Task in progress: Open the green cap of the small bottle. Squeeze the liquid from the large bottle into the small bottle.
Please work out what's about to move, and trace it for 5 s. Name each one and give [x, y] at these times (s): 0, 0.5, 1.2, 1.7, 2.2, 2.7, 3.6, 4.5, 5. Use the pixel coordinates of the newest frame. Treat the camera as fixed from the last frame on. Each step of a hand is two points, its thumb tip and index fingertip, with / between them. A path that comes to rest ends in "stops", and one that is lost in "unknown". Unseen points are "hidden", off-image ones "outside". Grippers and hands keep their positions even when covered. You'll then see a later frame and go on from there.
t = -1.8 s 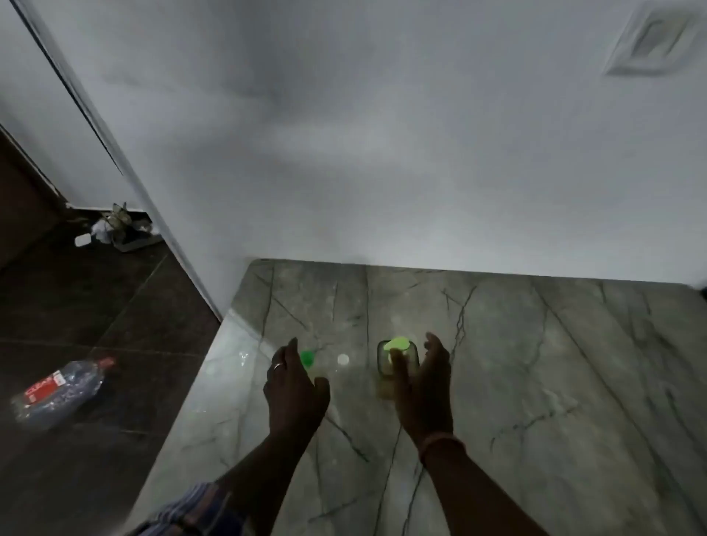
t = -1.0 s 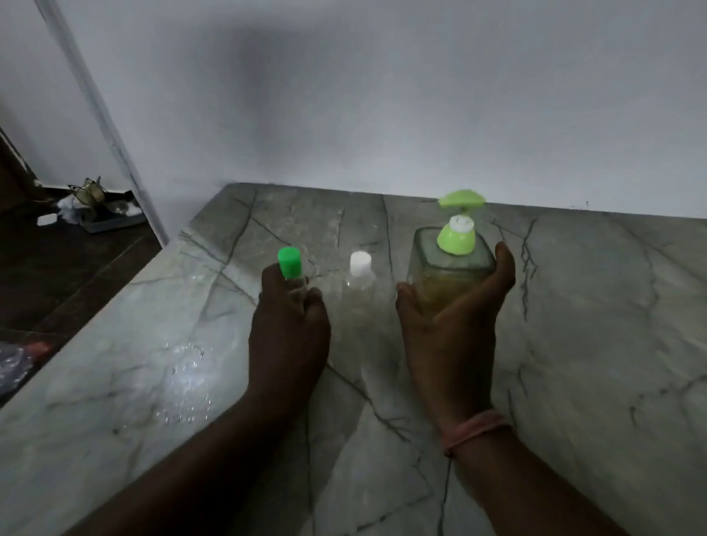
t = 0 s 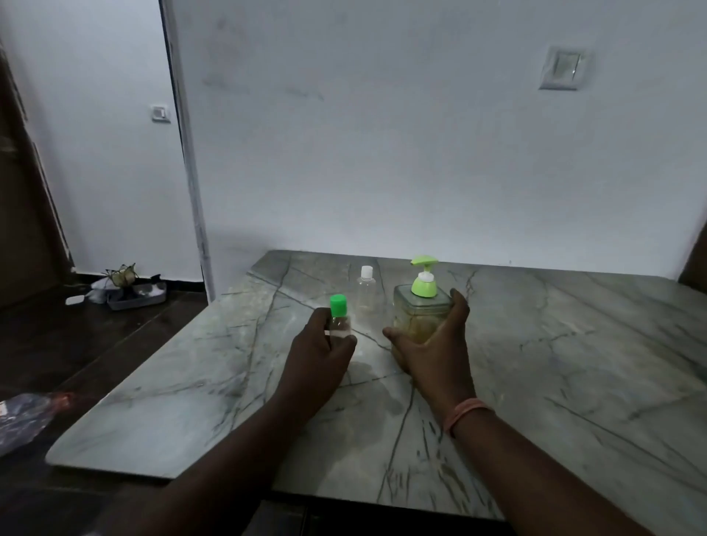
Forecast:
small clear plastic bottle: [339, 329] [321, 324] [328, 320] [327, 320] [325, 314] [309, 304] [361, 293] [363, 288] [368, 292]
small green bottle cap: [338, 305] [326, 297] [338, 306] [337, 306] [343, 295] [344, 320] [344, 333] hidden hidden
large bottle with green pump: [420, 320] [422, 323] [422, 323] [422, 323] [422, 323] [422, 323] [422, 323] [405, 323] [408, 328]
left hand: [351, 337]/[345, 326] [343, 329]/[338, 305] [346, 328]/[333, 313] [346, 329]/[340, 314] [345, 324]/[335, 313] [315, 308]/[319, 296] [365, 295]/[371, 286] [372, 295]/[378, 275] [380, 297]/[385, 278]
right hand: [383, 331]/[449, 287] [314, 294]/[329, 292] [338, 295]/[340, 296] [337, 293]/[336, 289] [352, 302]/[336, 282] [340, 320]/[336, 311] [416, 223]/[409, 259] [392, 242]/[385, 260] [392, 249]/[388, 266]

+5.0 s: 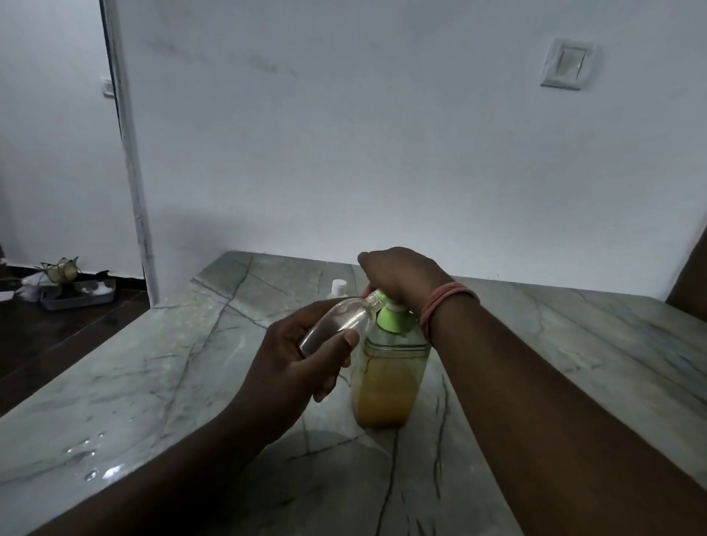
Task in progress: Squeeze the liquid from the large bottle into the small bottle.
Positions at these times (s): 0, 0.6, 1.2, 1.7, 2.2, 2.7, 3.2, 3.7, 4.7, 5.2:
left hand: [353, 337]/[362, 305] [342, 327]/[356, 308] [316, 304]/[350, 305] [306, 293]/[350, 305] [293, 290]/[352, 303] [296, 300]/[356, 310] stops
right hand: [372, 263]/[366, 284] [366, 252]/[365, 280] [374, 247]/[369, 276] [374, 247]/[367, 275] [366, 246]/[365, 279] [366, 244]/[365, 278] [362, 243]/[364, 274] [366, 244]/[364, 278] [383, 255]/[386, 278] [375, 260]/[383, 279]

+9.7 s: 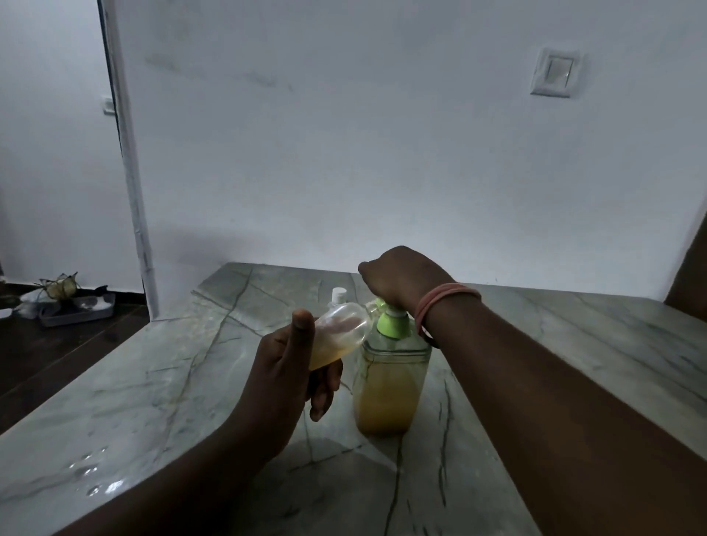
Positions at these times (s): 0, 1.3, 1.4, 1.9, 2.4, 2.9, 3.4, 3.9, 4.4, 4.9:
left hand: [301, 314]/[353, 322] [292, 314]/[363, 324] [287, 311]/[363, 326] [331, 327]/[361, 330] stops

